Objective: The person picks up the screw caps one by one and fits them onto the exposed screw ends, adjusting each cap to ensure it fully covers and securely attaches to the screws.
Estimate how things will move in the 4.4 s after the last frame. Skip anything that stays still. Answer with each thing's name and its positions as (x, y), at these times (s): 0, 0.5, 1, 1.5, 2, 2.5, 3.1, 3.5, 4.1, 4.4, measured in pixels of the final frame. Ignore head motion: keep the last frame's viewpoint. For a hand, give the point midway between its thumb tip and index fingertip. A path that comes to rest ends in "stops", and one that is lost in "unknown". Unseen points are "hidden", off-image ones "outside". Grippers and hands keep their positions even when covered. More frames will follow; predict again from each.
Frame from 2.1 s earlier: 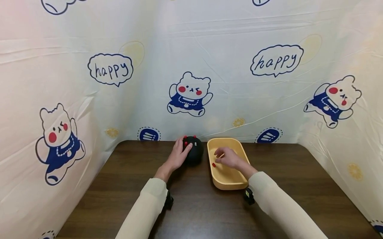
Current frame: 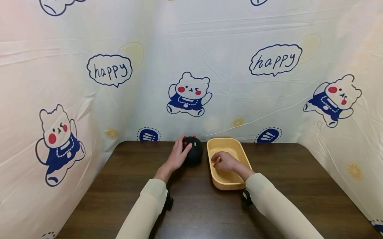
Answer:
small red screw cap: (214, 165) (214, 166) (214, 166) (214, 166) (216, 164) (216, 161) (213, 158) (212, 154) (209, 150) (209, 148)
right hand: (209, 165) (209, 167) (208, 168) (209, 165) (210, 162) (210, 159) (208, 156) (207, 153) (203, 147) (202, 146)

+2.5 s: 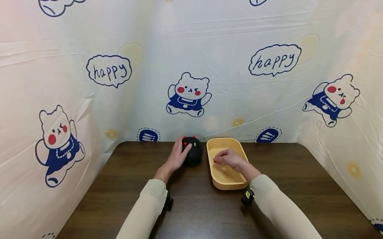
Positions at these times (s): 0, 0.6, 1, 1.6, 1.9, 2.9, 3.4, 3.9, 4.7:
small red screw cap: (215, 161) (213, 158) (212, 154) (209, 150) (208, 148) (202, 142) (199, 141) (197, 142) (195, 144)
right hand: (210, 160) (207, 156) (206, 153) (203, 147) (202, 146) (197, 140) (193, 141) (191, 141) (190, 144)

